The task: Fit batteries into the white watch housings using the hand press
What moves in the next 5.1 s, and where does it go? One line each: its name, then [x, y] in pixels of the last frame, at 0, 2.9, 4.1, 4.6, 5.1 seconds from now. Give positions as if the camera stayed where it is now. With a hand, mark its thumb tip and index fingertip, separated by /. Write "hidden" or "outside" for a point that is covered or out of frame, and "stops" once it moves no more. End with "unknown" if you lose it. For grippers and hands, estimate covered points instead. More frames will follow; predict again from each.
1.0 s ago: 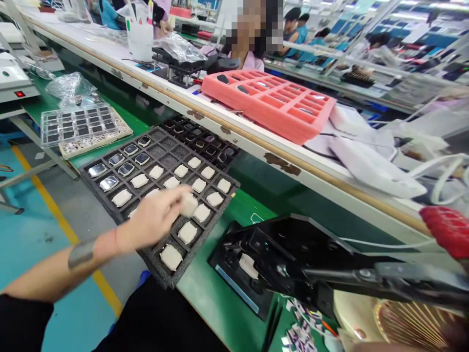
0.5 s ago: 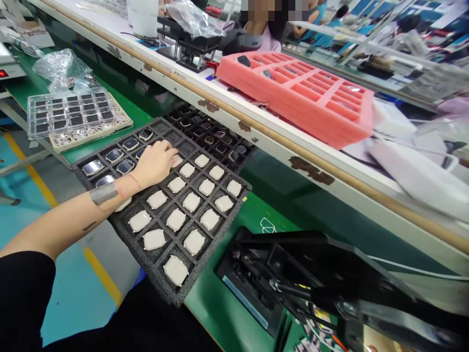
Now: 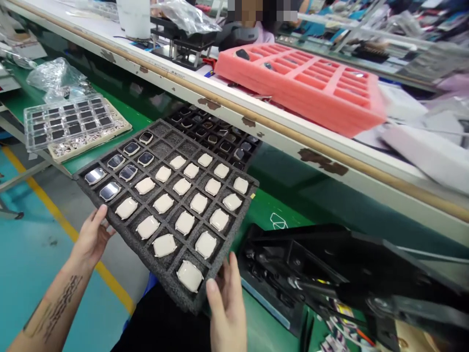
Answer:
black foam tray of white watch housings: [169, 203] hidden hidden [179, 194] [179, 194]
black foam tray of dark watch faces: [214, 135] [205, 238] hidden [244, 292] [244, 292]
black tweezers: outside outside outside outside [324, 351]
white watch housing: hidden hidden [150, 150] [151, 146] outside
right hand: [211, 272]/[231, 251] [158, 265]/[154, 256] unknown

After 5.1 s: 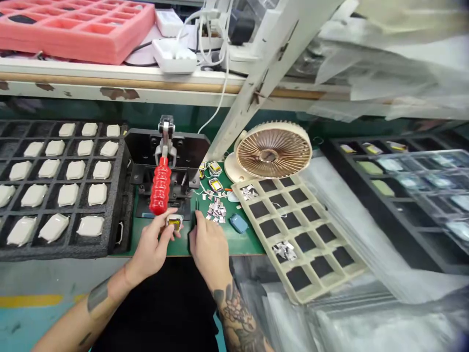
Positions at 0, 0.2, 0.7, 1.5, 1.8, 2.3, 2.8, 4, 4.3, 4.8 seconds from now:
black tweezers: [197, 210] [208, 235] [216, 228] [227, 238] [230, 246] [224, 244] [264, 231] [196, 212] stops
white watch housing: [174, 222] [173, 220] [169, 216] [187, 225] [188, 226] [187, 224] [192, 222] [189, 234] [190, 237] [199, 250]
left hand: [178, 228]/[181, 217] [173, 223]/[176, 211] [171, 218]/[173, 206] [189, 230]/[190, 213] [190, 230]/[191, 213] [190, 227]/[189, 211] [196, 220]/[197, 216] [190, 236]/[187, 227] [194, 240]/[195, 237] [201, 253]/[208, 252]
right hand: [198, 227]/[195, 214] [213, 241]/[201, 228] [206, 228]/[205, 222] [209, 233]/[210, 228] [211, 239]/[213, 232] [221, 238]/[219, 233] [263, 225]/[257, 228] [279, 252]/[274, 255] [298, 250]/[294, 247] [207, 232]/[208, 231]

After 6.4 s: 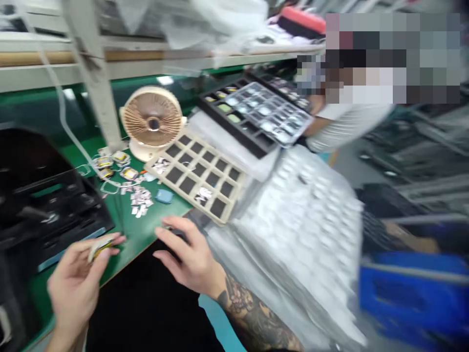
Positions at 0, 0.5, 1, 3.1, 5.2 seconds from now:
white watch housing: hidden hidden hidden [51, 276] outside
white watch housing: [104, 245] [111, 243] [117, 241] outside hidden
white watch back cover: hidden [334, 197] [335, 207] outside hidden
right hand: [160, 250]/[155, 229] [323, 193]/[328, 190] [341, 210]/[338, 196] [44, 243]/[3, 224] unknown

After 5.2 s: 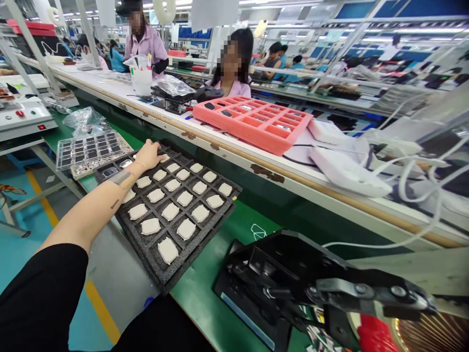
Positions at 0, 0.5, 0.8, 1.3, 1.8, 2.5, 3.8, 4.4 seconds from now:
white watch housing: hidden [134, 166] hidden hidden hidden [258, 343] outside outside
left hand: [162, 155]/[160, 149] [137, 170]/[123, 174] unknown

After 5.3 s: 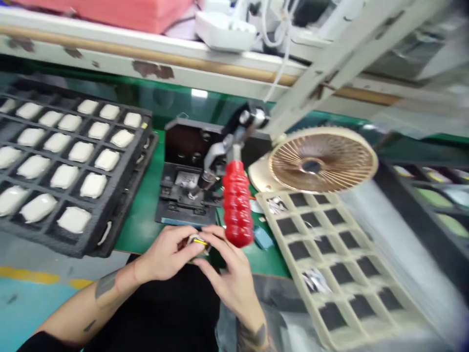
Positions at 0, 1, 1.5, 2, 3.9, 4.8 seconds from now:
red-handled press lever: [237, 205] [237, 205] [237, 205] [237, 205] [218, 198] [226, 207]
white watch housing: [199, 242] [190, 229] [185, 223] [168, 222] [172, 230] hidden
right hand: [201, 255]/[201, 238] outside unknown

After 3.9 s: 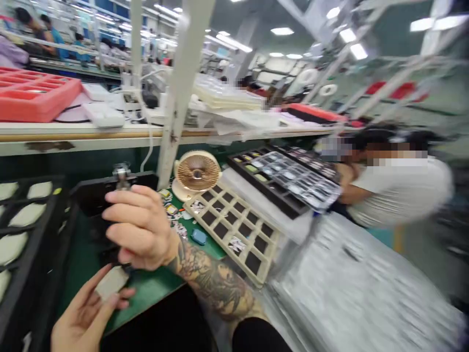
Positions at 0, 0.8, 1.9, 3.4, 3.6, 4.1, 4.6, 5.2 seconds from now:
red-handled press lever: [132, 227] [145, 230] stops
black tweezers: hidden hidden hidden [178, 252] [192, 251] [161, 266] [171, 264] [189, 191]
white watch housing: hidden [110, 288] outside hidden hidden hidden hidden hidden
white watch housing: [111, 284] hidden [49, 276] hidden hidden hidden hidden hidden
white watch housing: hidden hidden hidden [109, 294] [134, 267] [136, 269] [131, 270] [127, 270]
white watch back cover: hidden [110, 288] outside hidden hidden hidden hidden hidden
white watch back cover: [111, 284] hidden [49, 276] hidden hidden hidden hidden hidden
left hand: [118, 293]/[110, 269] [111, 293]/[107, 273] outside [93, 293]/[113, 272] [138, 263]/[139, 251] [138, 270]/[140, 255] [138, 273]/[137, 253] [131, 270]/[135, 253]
right hand: [87, 265]/[99, 241] [136, 250]/[119, 239] unknown

